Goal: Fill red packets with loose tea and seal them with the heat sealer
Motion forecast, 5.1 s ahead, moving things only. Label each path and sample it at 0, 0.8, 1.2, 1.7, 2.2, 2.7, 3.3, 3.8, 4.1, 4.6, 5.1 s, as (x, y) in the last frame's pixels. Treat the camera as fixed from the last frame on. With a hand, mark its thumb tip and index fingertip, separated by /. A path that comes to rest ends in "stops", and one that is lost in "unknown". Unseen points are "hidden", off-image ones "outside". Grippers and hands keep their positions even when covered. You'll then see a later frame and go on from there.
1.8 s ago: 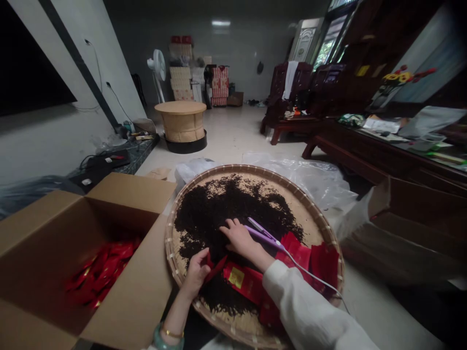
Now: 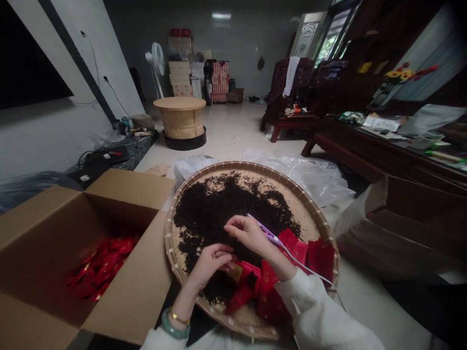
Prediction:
red foil tea packet with gold label: (240, 295) (259, 285) (239, 268) (238, 262) (236, 265) (232, 266) (225, 256) (229, 257) (230, 261) (226, 264) (229, 269)
purple heat sealer: (266, 231) (266, 231) (266, 231) (266, 231) (266, 231) (266, 231) (258, 229) (246, 237) (252, 257) (248, 246) (242, 246)
right hand: (225, 228)/(226, 233) (269, 265)/(268, 264) (240, 257)/(245, 247) (236, 244)/(240, 248) (234, 257)/(244, 262) (232, 240)/(235, 240) (252, 234)/(255, 222) (242, 244)/(237, 231) (232, 240)/(229, 237) (237, 252)/(235, 250) (230, 249)/(230, 247)

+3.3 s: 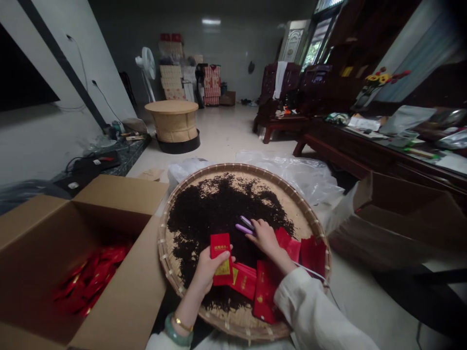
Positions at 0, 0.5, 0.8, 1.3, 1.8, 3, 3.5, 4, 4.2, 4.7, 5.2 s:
red foil tea packet with gold label: (221, 259) (225, 260) (226, 264) (222, 267) (226, 272) (224, 270) (224, 270) (224, 263) (224, 266) (223, 266) (221, 257)
purple heat sealer: (252, 229) (239, 239) (245, 258) (242, 248) (234, 248) (235, 249) (235, 248) (239, 242) (237, 244) (236, 246) (240, 230)
left hand: (231, 251)/(227, 244) (236, 256)/(231, 248) (237, 256)/(233, 249) (233, 258)/(228, 253) (239, 266)/(233, 260) (221, 242)/(224, 242) (222, 243)/(224, 241) (232, 255)/(229, 247) (228, 246)/(225, 239) (228, 243)/(227, 241) (227, 246)/(224, 244)
right hand: (248, 235)/(250, 222) (237, 246)/(233, 233) (228, 243)/(225, 239) (234, 254)/(232, 252) (226, 252)/(226, 250) (223, 251)/(222, 249) (223, 250)/(223, 248) (231, 245)/(232, 246) (228, 249)/(231, 250) (227, 251)/(231, 254) (234, 233)/(235, 228)

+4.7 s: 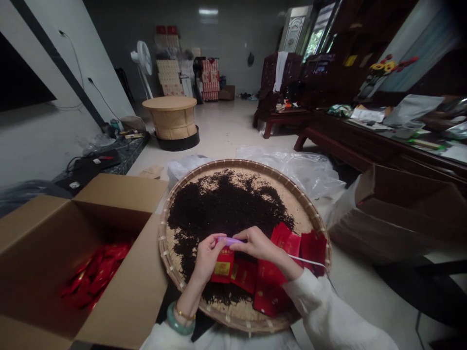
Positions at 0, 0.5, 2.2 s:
purple heat sealer: (236, 242) (240, 226) (249, 225)
round woven bamboo tray: (244, 242) (244, 242) (234, 240)
right hand: (227, 247)/(232, 250) (234, 229)/(235, 225) (317, 244)/(328, 238)

